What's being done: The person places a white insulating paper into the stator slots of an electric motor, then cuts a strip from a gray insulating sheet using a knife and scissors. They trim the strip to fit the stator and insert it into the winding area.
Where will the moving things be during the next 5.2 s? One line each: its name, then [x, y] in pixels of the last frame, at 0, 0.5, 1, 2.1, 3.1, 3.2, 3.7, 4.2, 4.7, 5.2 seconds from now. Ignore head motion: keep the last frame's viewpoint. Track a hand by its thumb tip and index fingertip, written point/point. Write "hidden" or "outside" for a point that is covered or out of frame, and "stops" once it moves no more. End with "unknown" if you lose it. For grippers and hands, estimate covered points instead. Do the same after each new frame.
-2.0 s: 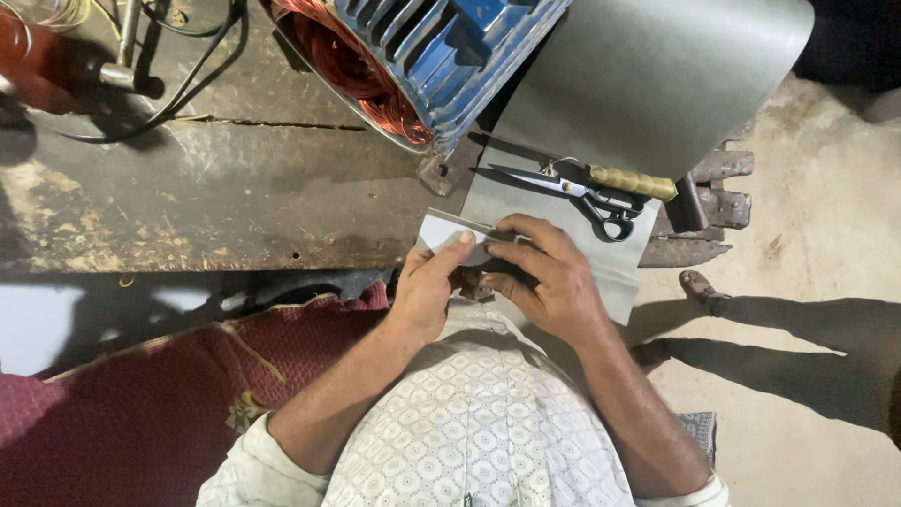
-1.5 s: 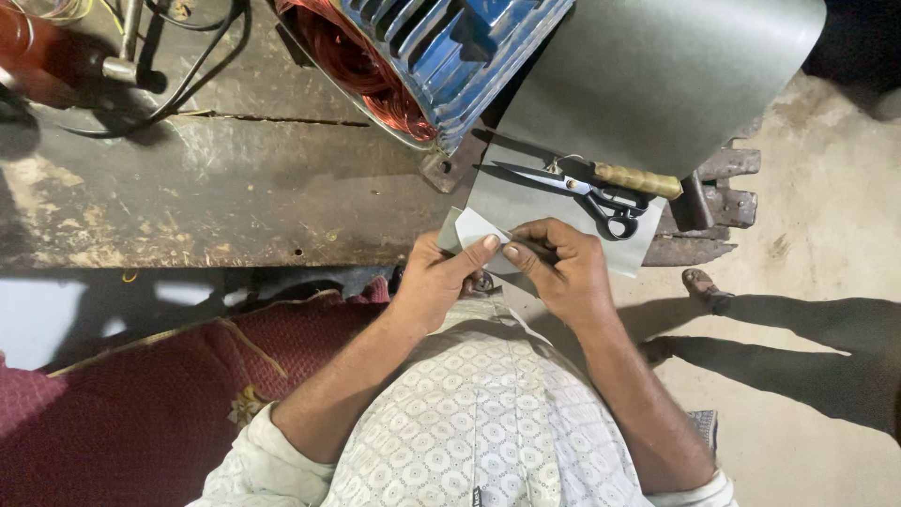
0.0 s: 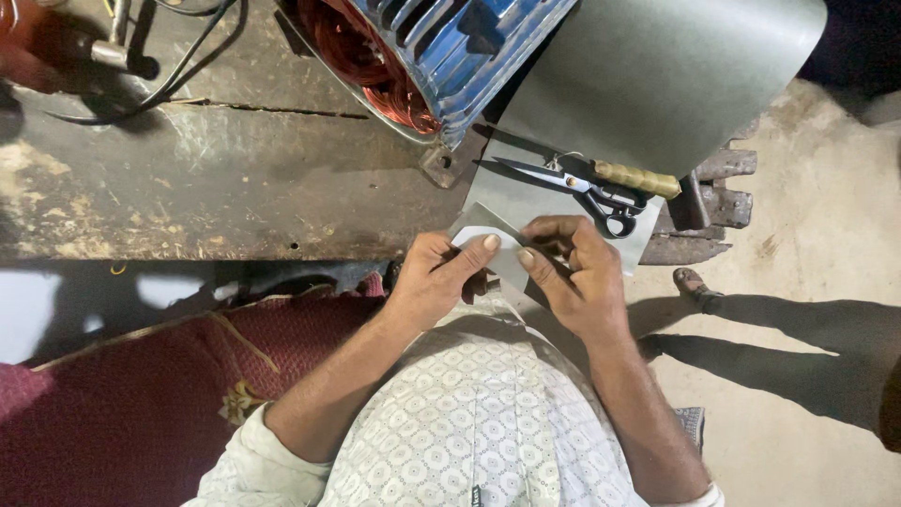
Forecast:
white curved paper piece: [483, 237] [487, 239] [481, 241] [481, 249] [353, 221] [341, 230] [351, 243] [354, 240] [381, 234] [386, 232]
long gray insulating strip: [529, 282] [528, 295] [529, 298] [531, 304] [424, 190] [405, 199] [414, 194] [416, 189] [453, 192] [458, 192]
black-handled scissors: [572, 183] [572, 183] [572, 183] [572, 183] [586, 187] [585, 187] [572, 227] [553, 246] [464, 263] [463, 257]
left hand: [488, 243]/[496, 269] [482, 236]/[497, 269] [474, 236]/[496, 261] [470, 233]/[492, 256] [349, 222]/[356, 219] [339, 231]/[346, 230] [346, 245]/[357, 242] [349, 240]/[361, 235] [376, 237]/[389, 232] [382, 236]/[391, 228]
right hand: [522, 251]/[533, 228] [519, 262]/[525, 247] [508, 271]/[518, 242] [504, 272]/[512, 242] [620, 210]/[614, 186] [623, 223]/[614, 186] [608, 284]/[594, 231] [579, 291]/[545, 285] [499, 327]/[487, 296] [488, 324]/[481, 293]

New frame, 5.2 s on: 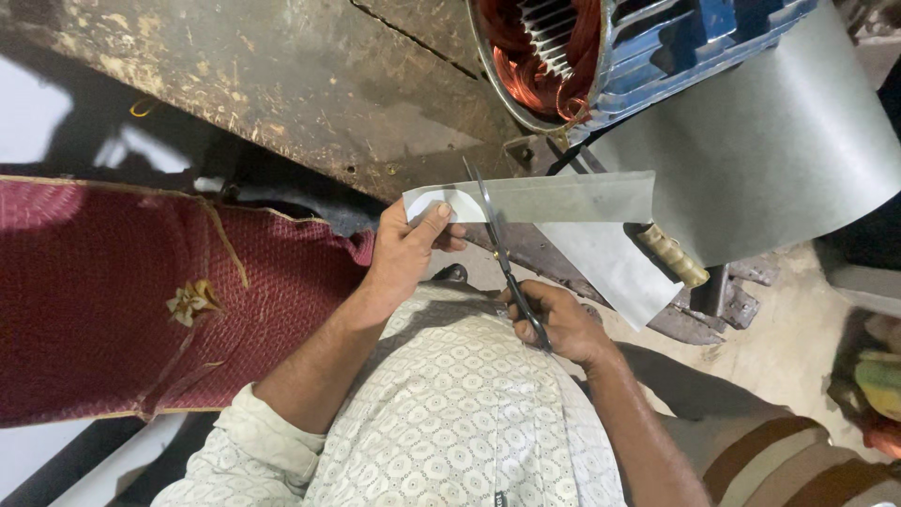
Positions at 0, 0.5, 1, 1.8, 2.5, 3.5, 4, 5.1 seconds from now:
white curved paper piece: [448, 206] [454, 208] [460, 217] [454, 219] [451, 209] [461, 219] [454, 218] [458, 180]
long gray insulating strip: [535, 199] [542, 203] [554, 225] [547, 242] [538, 246] [528, 247] [508, 249] [488, 233]
black-handled scissors: [503, 259] [505, 259] [511, 269] [510, 276] [508, 271] [505, 264] [501, 265] [519, 224]
left hand: [444, 208]/[453, 204] [452, 210]/[459, 209] [457, 218]/[467, 217] [453, 219]/[461, 223] [452, 208]/[459, 212] [464, 219]/[466, 225] [453, 221]/[448, 227] [460, 185]/[462, 191]
right hand: [508, 333]/[502, 299] [510, 335]/[504, 303] [520, 342]/[514, 317] [522, 349]/[516, 324] [521, 348]/[516, 320] [516, 346]/[508, 311] [513, 347]/[511, 315] [497, 282]/[515, 260]

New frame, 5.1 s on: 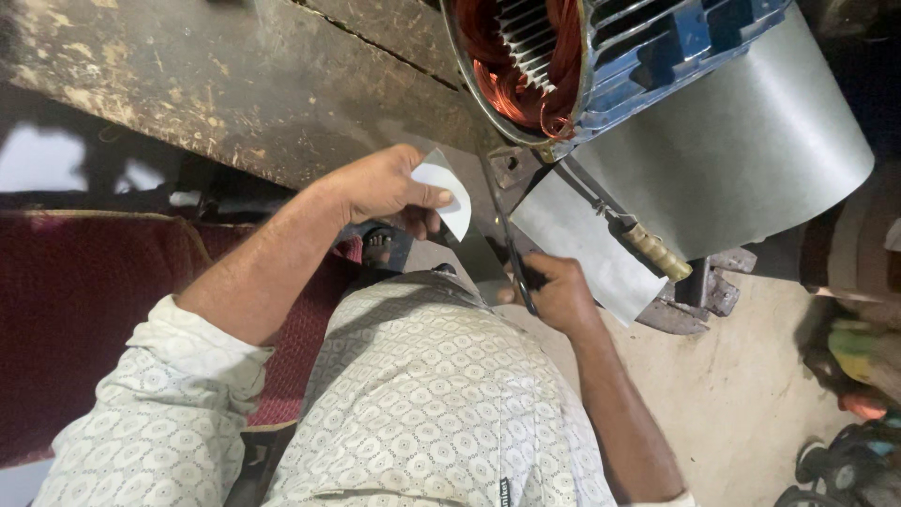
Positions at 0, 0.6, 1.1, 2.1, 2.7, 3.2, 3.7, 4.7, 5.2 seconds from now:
white curved paper piece: [445, 193] [400, 218] [408, 231] [381, 184] [395, 172] [392, 175] [384, 179] [399, 188] [442, 215]
long gray insulating strip: [479, 246] [452, 236] [451, 153] [479, 236] stops
black-handled scissors: [507, 232] [436, 203] [426, 166] [433, 217] [427, 222] [429, 218] [430, 224] [494, 188] hidden
small curved gray insulation piece: hidden hidden hidden hidden hidden hidden hidden [397, 131] [442, 158]
left hand: [447, 198]/[449, 203] [403, 222]/[405, 226] [411, 234]/[417, 236] [358, 165]/[369, 174] [374, 159]/[386, 163] [370, 159]/[382, 168] [365, 161]/[371, 180] [400, 176]/[379, 113] [445, 204]/[433, 143]
right hand: [489, 290]/[505, 267] [472, 255]/[467, 220] [431, 254]/[442, 214] [430, 323]/[432, 258] [430, 327]/[433, 277] [436, 330]/[446, 282] [431, 320]/[452, 286] [523, 249]/[528, 205] [464, 173]/[458, 169]

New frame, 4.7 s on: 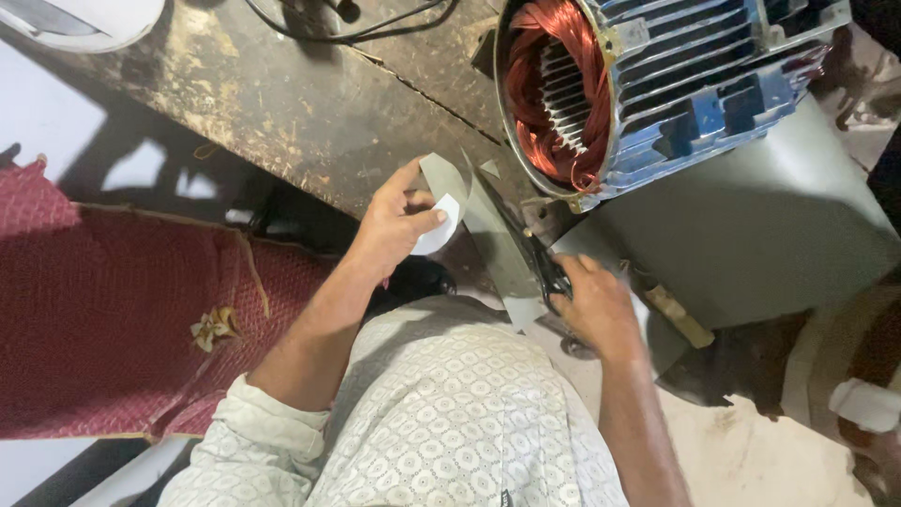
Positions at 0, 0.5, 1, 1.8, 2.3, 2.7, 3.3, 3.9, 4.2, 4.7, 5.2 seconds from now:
white curved paper piece: [439, 227] [477, 257] [407, 185] stops
small curved gray insulation piece: [445, 177] [482, 205] [509, 208] [530, 182] [529, 202] [515, 161] [514, 166] [514, 171] [517, 171] [525, 177] [519, 163]
left hand: [442, 217]/[432, 161] [480, 245]/[475, 191] [495, 205]/[507, 185] [521, 155]/[513, 162] [517, 171]/[509, 178] [503, 138]/[499, 146] [507, 135]/[501, 139] [512, 140]/[507, 142] [507, 149]/[497, 157] [514, 158]/[508, 162] [519, 138]/[508, 142]
right hand: [547, 296]/[556, 256] [500, 220]/[494, 216] [522, 209]/[513, 229] [629, 225]/[637, 214] [713, 119]/[730, 119] [725, 107]/[736, 105] [713, 105]/[726, 101] [714, 110]/[727, 103] [713, 111]/[726, 104] [716, 114]/[724, 110] [719, 103]/[725, 102]

